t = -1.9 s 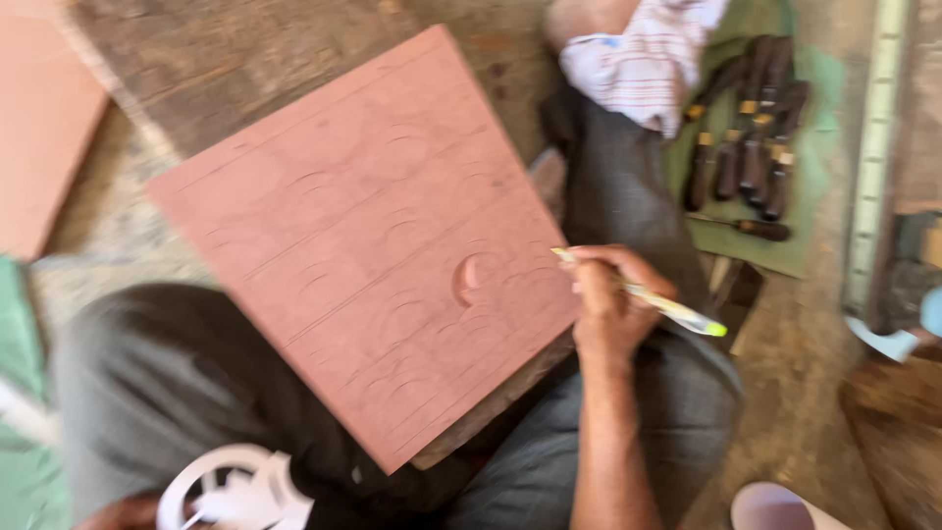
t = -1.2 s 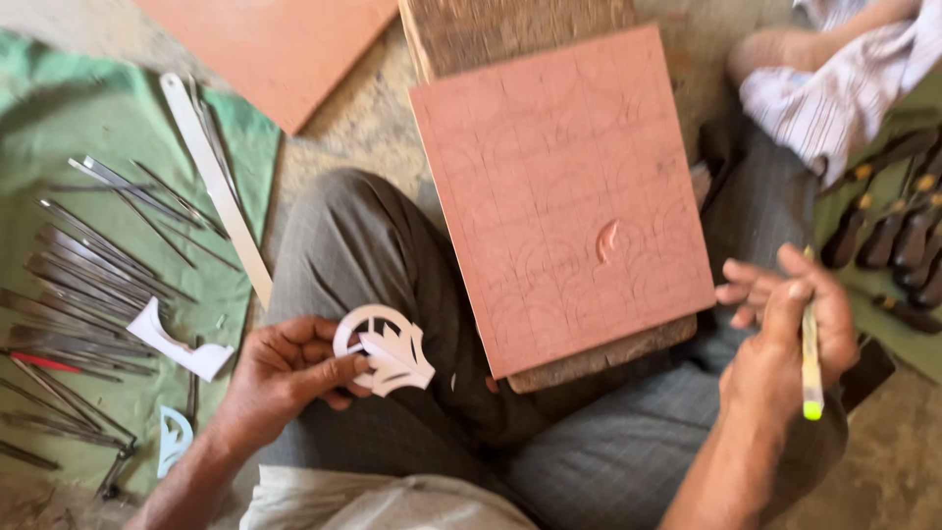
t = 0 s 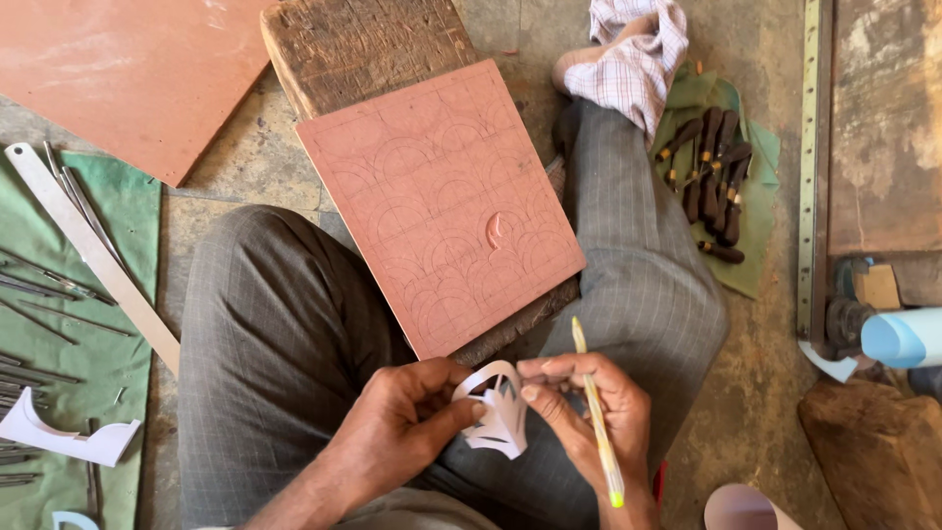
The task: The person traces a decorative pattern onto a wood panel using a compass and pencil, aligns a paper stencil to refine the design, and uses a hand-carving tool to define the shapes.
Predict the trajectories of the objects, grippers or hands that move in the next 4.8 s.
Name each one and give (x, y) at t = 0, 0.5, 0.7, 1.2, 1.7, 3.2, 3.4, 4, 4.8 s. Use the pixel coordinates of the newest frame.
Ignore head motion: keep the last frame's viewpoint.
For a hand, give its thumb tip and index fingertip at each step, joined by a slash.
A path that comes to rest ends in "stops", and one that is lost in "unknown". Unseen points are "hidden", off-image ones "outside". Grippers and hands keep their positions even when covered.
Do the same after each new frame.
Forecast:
white floral paper stencil: (493, 408) (517, 423) (514, 410) (463, 331) (460, 324) (482, 328) (480, 326) (500, 300) (466, 254)
yellow ballpoint pen: (598, 414) (613, 404) (601, 393) (529, 316) (519, 310) (571, 313) (587, 323) hidden hidden
carving chisel with dark wooden handle: (706, 246) (706, 246) (706, 246) (706, 246) (706, 246) (706, 246) (706, 246) (706, 246) (729, 239)
left hand: (479, 408)/(482, 397) (500, 430)/(501, 418) (492, 419)/(492, 396) (427, 338)/(410, 313) (452, 346)/(439, 305) (451, 341)/(420, 291) (465, 329)/(449, 277) (490, 301)/(476, 262) unknown
right hand: (528, 385)/(542, 366) (544, 394)/(561, 372) (536, 379)/(554, 362) (479, 301)/(495, 294) (475, 293)/(487, 288) (510, 300)/(533, 287) (549, 306)/(560, 288) (679, 415)/(686, 403) (704, 232)/(700, 246)

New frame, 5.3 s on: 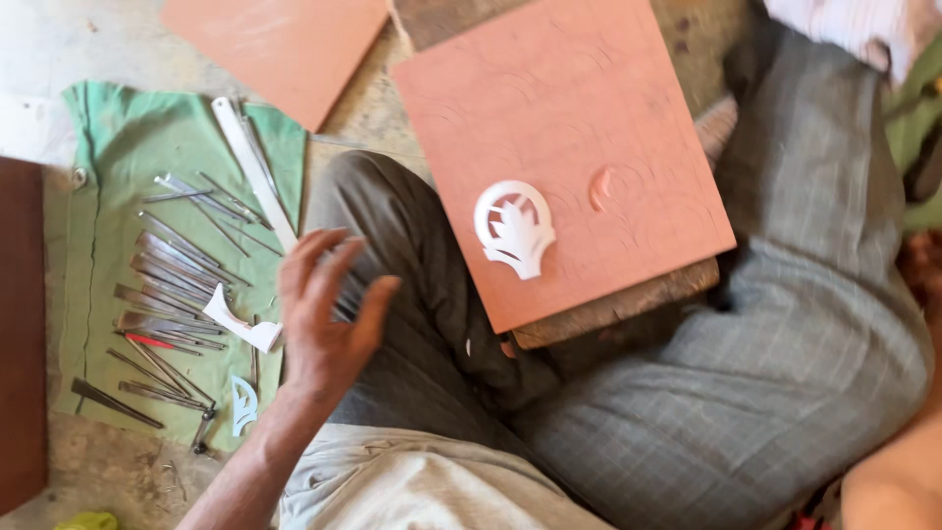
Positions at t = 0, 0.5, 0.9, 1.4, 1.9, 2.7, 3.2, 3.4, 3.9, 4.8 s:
white floral paper stencil: (514, 228) (486, 242) (473, 239) (463, 242) (461, 241) (464, 241) (465, 243) (466, 244) (464, 243) (478, 236)
carving chisel with dark wooden handle: (890, 237) (768, 241) (624, 245) (592, 226) (583, 221) (562, 205) (581, 240) (587, 232) (573, 220) (582, 221)
left hand: (395, 279)/(364, 240) (468, 256)/(485, 213) (465, 267)/(463, 215) (463, 268)/(444, 224) (461, 271)/(459, 224) (462, 274)/(460, 226) (460, 274)/(460, 229) (459, 273)/(461, 233) (460, 272)/(460, 229) (460, 255)/(483, 225)

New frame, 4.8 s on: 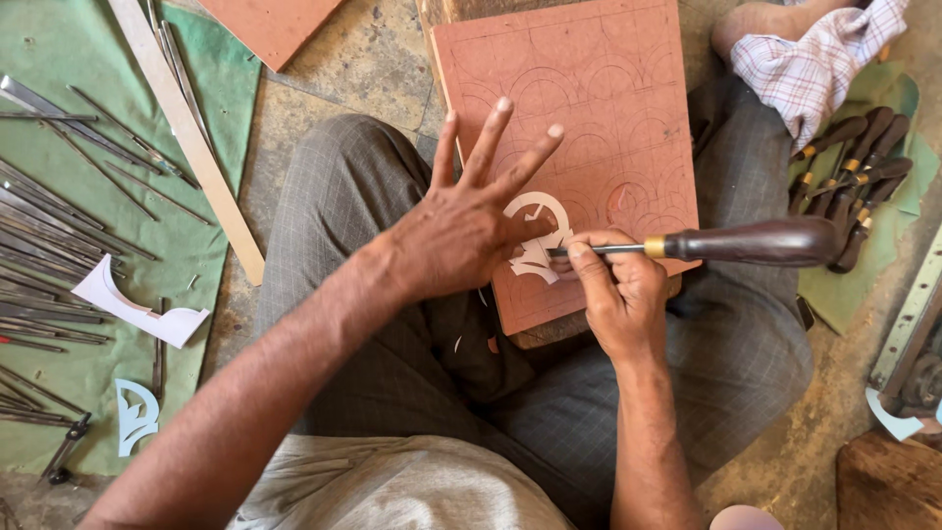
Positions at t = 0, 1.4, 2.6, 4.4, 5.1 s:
white floral paper stencil: (536, 236) (529, 234) (528, 234) (581, 294) (576, 333)
carving chisel with dark wooden handle: (677, 246) (647, 216) (641, 187) hidden hidden
left hand: (520, 253)/(550, 227) (521, 264)/(518, 222) (518, 268)/(516, 226) (576, 310)/(580, 288) (560, 351)/(562, 329)
right hand: (578, 243)/(569, 240) (559, 234)/(552, 237) (559, 225)/(555, 230) (789, 322)/(808, 306) (593, 365)/(613, 354)

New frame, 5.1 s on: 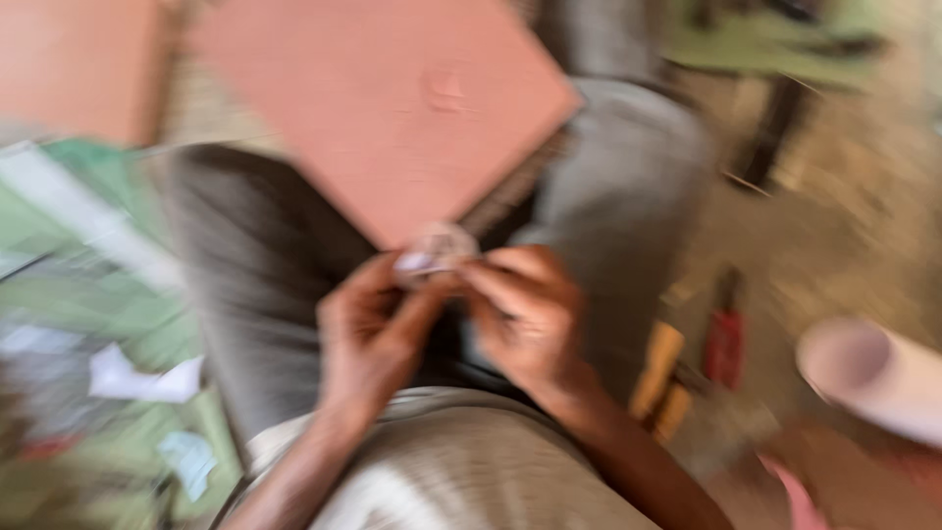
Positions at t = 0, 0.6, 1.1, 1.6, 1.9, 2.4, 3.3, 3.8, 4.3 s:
white floral paper stencil: (437, 256) (420, 267) (354, 285) (420, 248) (421, 232) (415, 213) stops
yellow ballpoint pen: hidden (719, 284) (657, 253) (578, 212) (520, 182) (489, 165) stops
left hand: (437, 279)/(436, 257) (415, 273)/(410, 246) (346, 288)/(351, 261) (405, 253)/(402, 214) (413, 237)/(409, 202) (410, 229)/(383, 193) (413, 229)/(393, 197) (409, 227)/(390, 197) (415, 230)/(398, 199)
right hand: (466, 279)/(464, 262) (760, 297)/(791, 261) (726, 295)/(715, 277) (673, 213)/(693, 182) (464, 208)/(491, 190) (434, 190)/(459, 175) stops

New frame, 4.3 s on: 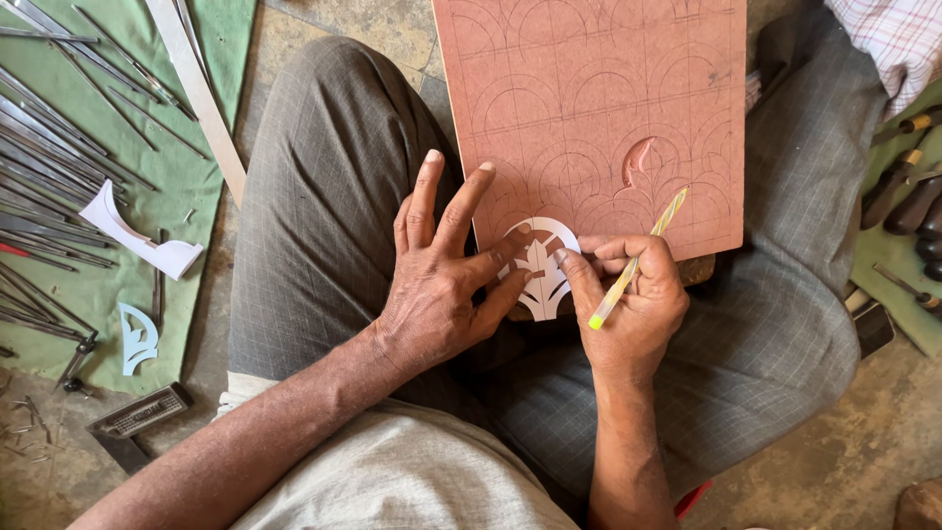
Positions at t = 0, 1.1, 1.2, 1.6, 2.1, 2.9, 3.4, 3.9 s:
white floral paper stencil: (540, 266) (536, 260) (534, 260) (530, 260) (527, 263) stops
yellow ballpoint pen: (637, 259) (634, 252) (632, 250) (697, 273) (620, 274) (593, 291) stops
right hand: (565, 249)/(599, 254) (560, 242)/(597, 247) (559, 242)/(595, 246) (694, 252)/(646, 229) (565, 270)/(547, 264) (531, 285)/(522, 274) (531, 285)/(524, 274) (528, 272)/(519, 259)

